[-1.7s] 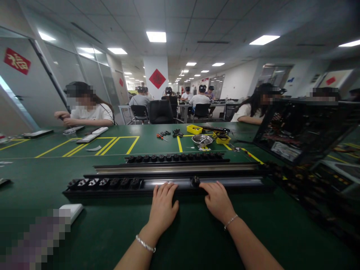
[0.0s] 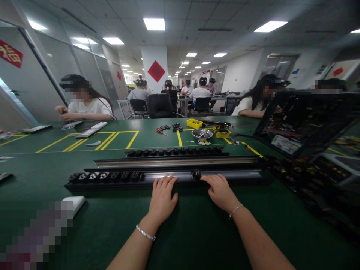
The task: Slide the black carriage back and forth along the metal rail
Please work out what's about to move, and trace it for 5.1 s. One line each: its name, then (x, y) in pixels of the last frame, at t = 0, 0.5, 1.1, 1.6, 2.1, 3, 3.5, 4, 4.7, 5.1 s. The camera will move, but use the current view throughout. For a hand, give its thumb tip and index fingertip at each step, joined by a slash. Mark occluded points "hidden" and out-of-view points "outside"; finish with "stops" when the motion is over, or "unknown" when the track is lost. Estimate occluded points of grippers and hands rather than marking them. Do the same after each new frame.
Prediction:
black carriage block: (197, 175) (200, 174) (203, 174) (206, 175) (209, 174) (213, 174) (215, 174) stops
right hand: (213, 188)/(200, 180) (215, 187)/(203, 179) (216, 186)/(206, 180) (219, 185)/(209, 180) (221, 184)/(213, 180) (225, 183)/(217, 179) (226, 182)/(218, 179) (227, 182)/(218, 180) (230, 188)/(219, 179) (232, 187)/(221, 179)

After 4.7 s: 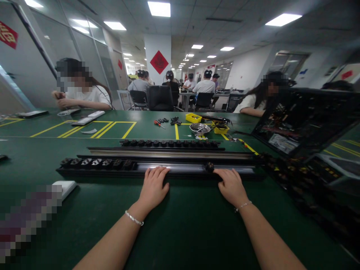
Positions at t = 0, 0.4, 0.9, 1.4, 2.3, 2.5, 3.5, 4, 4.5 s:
black carriage block: (209, 167) (211, 168) (211, 168) (213, 167) (217, 167) (217, 167) (220, 168) (224, 168) (226, 167)
right hand: (223, 182)/(213, 173) (225, 181)/(214, 173) (225, 181)/(215, 173) (226, 180)/(216, 173) (229, 180)/(220, 172) (229, 180)/(220, 172) (232, 180)/(224, 173) (235, 180)/(227, 173) (236, 180)/(229, 173)

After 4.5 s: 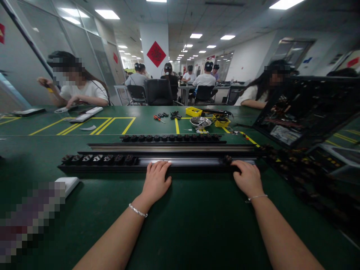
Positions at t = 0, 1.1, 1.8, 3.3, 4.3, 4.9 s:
black carriage block: (228, 160) (229, 160) (233, 160) (238, 160) stops
right hand: (238, 172)/(231, 165) (240, 172)/(231, 165) (244, 172)/(236, 165) (248, 172)/(241, 165) stops

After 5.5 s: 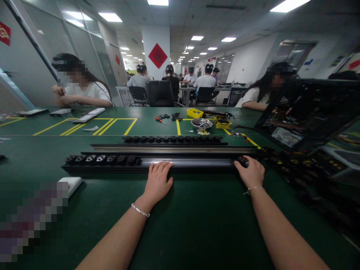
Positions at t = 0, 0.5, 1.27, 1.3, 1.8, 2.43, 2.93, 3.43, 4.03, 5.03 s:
black carriage block: (243, 161) (244, 160) (247, 160) (247, 160) (251, 161) (255, 161) (255, 161) (260, 162) (263, 162) (265, 163)

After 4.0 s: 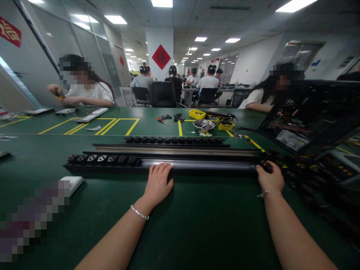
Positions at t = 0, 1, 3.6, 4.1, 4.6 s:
left hand: (171, 179)/(174, 167) (171, 179)/(174, 167) (171, 179)/(174, 166) (168, 173)/(169, 162) (145, 163)/(139, 155)
right hand: (257, 166)/(266, 162) (259, 166)/(269, 165) (325, 192)/(332, 195) (228, 165)/(229, 157) (220, 166)/(218, 158)

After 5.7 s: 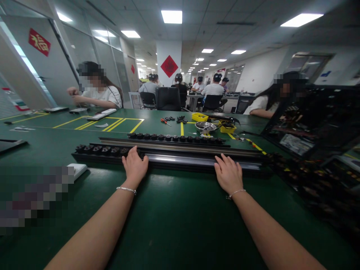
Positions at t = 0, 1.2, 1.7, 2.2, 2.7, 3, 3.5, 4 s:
black carriage block: (136, 153) (143, 154) (146, 153) (147, 153) (149, 154) (150, 155) (153, 155) (155, 154)
left hand: (144, 156)/(136, 146) (144, 156)/(141, 150) (146, 157)/(144, 150) (147, 156)/(146, 150) (150, 157)/(148, 150) (151, 157)/(148, 150) (153, 158)/(151, 150) (154, 159)/(150, 151)

